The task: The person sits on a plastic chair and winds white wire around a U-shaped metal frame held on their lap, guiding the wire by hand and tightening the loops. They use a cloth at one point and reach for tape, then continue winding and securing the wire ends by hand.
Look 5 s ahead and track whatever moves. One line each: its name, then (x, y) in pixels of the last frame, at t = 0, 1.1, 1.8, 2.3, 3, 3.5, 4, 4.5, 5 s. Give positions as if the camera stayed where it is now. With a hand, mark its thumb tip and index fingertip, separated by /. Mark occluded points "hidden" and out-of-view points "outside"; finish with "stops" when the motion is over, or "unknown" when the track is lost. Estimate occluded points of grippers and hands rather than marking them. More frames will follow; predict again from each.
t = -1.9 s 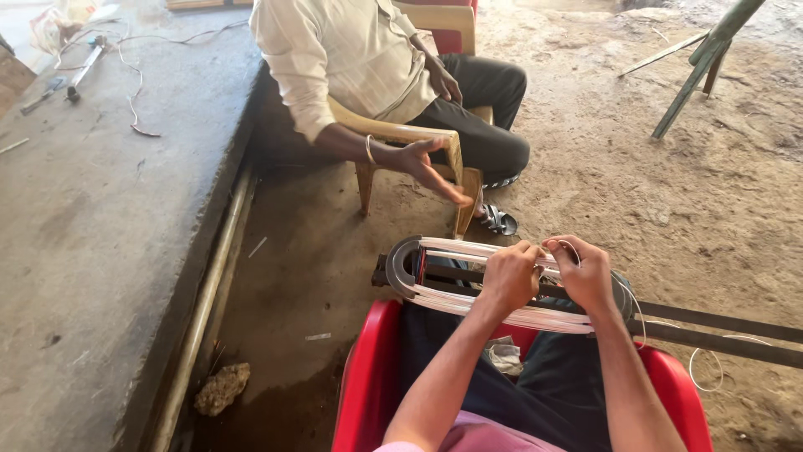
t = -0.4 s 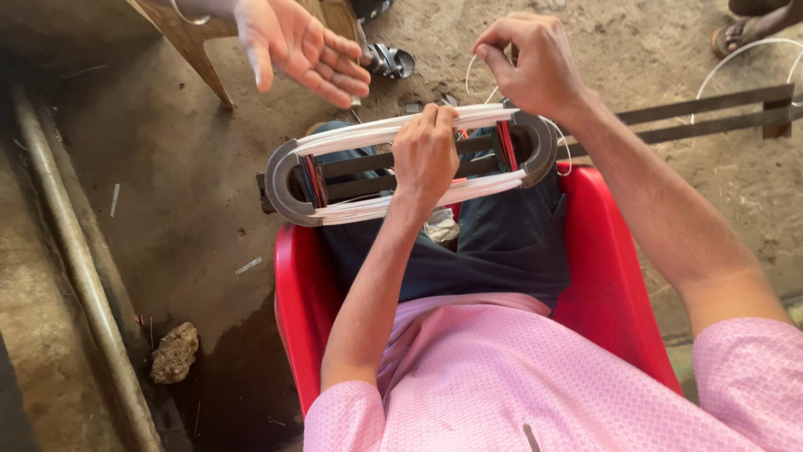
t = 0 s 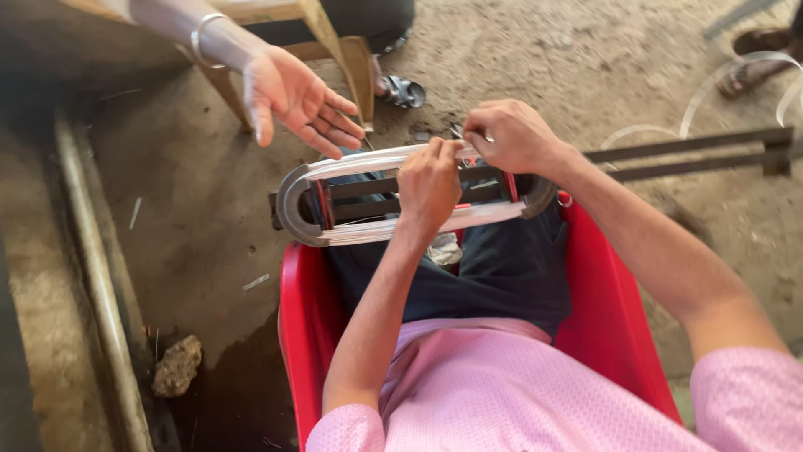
short white tie string: (462, 144) (445, 159) hidden hidden hidden (429, 136) (432, 124) (443, 143) (452, 145)
left hand: (455, 161)/(458, 147) (440, 182)/(455, 164) (317, 226)/(257, 180) (271, 177)/(247, 160) (473, 171)/(456, 182) (413, 136)/(414, 138) (420, 92)/(409, 97) (462, 178)/(444, 174) (463, 166)/(458, 173)
right hand: (471, 138)/(470, 134) (447, 149)/(459, 154) (436, 142)/(451, 147) (437, 140)/(454, 150) (457, 133)/(470, 149) (459, 137)/(470, 144) (466, 145)/(454, 135) (456, 149)/(460, 155) (456, 145)/(464, 152)

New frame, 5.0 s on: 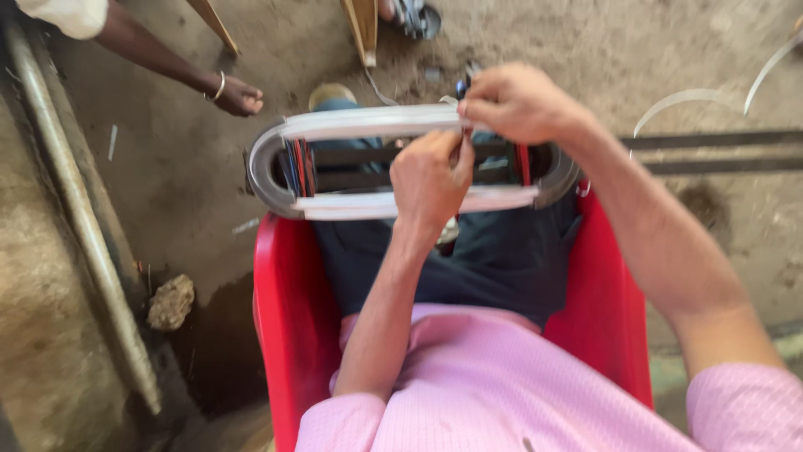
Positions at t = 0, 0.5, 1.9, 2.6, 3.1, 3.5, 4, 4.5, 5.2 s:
metal winding frame with white wire coil: (417, 161) (414, 162) (409, 176) (420, 184) (421, 172) (415, 183) (419, 164) stops
short white tie string: (459, 110) hidden (456, 128) (480, 110) (484, 110) (479, 134) (446, 106) (453, 106) (445, 101)
left hand: (468, 140)/(462, 147) (472, 139)/(462, 133) (443, 122)/(439, 136) (469, 136)/(467, 131) (464, 131)/(460, 126) (481, 147)/(472, 130) (433, 52)/(421, 54) (445, 45)/(449, 55) (448, 42)/(445, 53)
right hand: (464, 111)/(473, 117) (465, 110)/(477, 112) (453, 151)/(450, 146) (500, 106)/(498, 105) (502, 119)/(500, 112) (482, 126)/(475, 123) (470, 165)/(473, 162) (472, 154)/(466, 138) (472, 166)/(463, 143)

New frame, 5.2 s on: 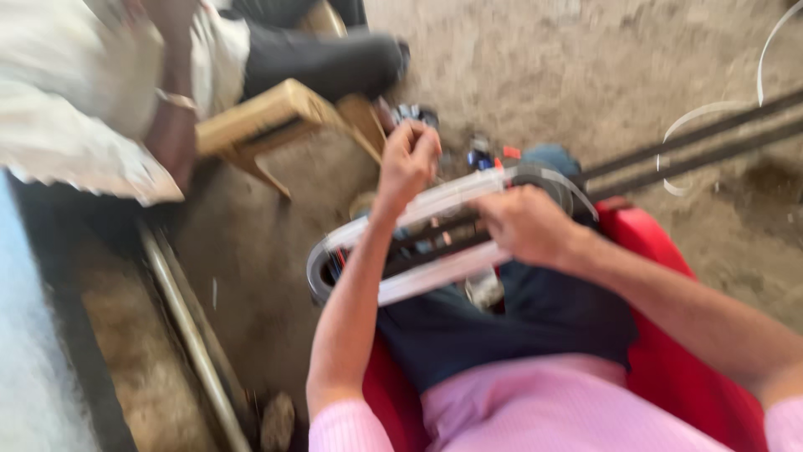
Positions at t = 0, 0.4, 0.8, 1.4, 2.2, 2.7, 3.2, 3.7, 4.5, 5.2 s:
short white tie string: (445, 177) (443, 175) (469, 181) (451, 192) (470, 180) (471, 178) (469, 190) (470, 190) (471, 204) (456, 192)
left hand: (432, 134)/(433, 142) (441, 129)/(441, 137) (460, 139)/(456, 140) (440, 165)/(441, 171) (464, 191)/(462, 185) (466, 194)/(463, 189) (462, 195)/(458, 187) (465, 200)/(459, 191) (445, 188)/(433, 191) (440, 187)/(437, 163)
right hand: (485, 219)/(471, 203) (484, 208)/(474, 200) (495, 218)/(474, 199) (468, 195)/(454, 187) (475, 182)/(476, 184) (475, 181)/(483, 175) (475, 191)/(479, 188) (472, 191)/(479, 187) (500, 225)/(479, 208) (482, 172)/(474, 162)

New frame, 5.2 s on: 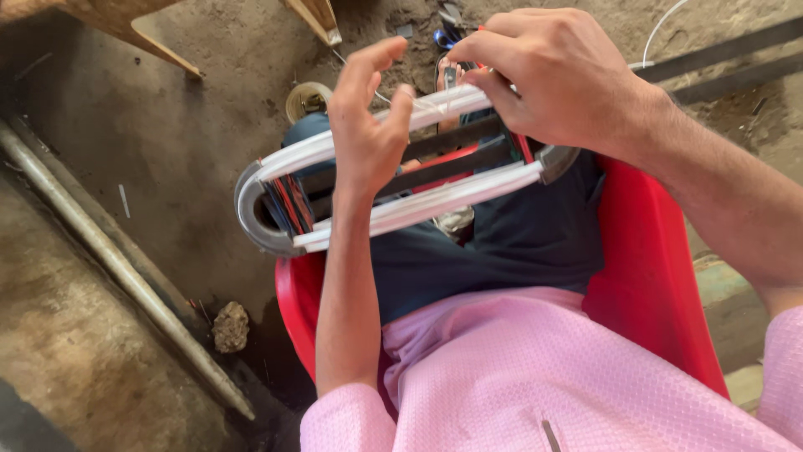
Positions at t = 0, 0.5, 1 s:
metal winding frame with white wire coil: (412, 166) (403, 141) (416, 103)
left hand: (409, 93)/(406, 56) (417, 102)/(413, 77) (425, 118)/(418, 96)
right hand: (473, 80)/(462, 63) (386, 26)/(346, 6) (476, 12)/(476, 10)

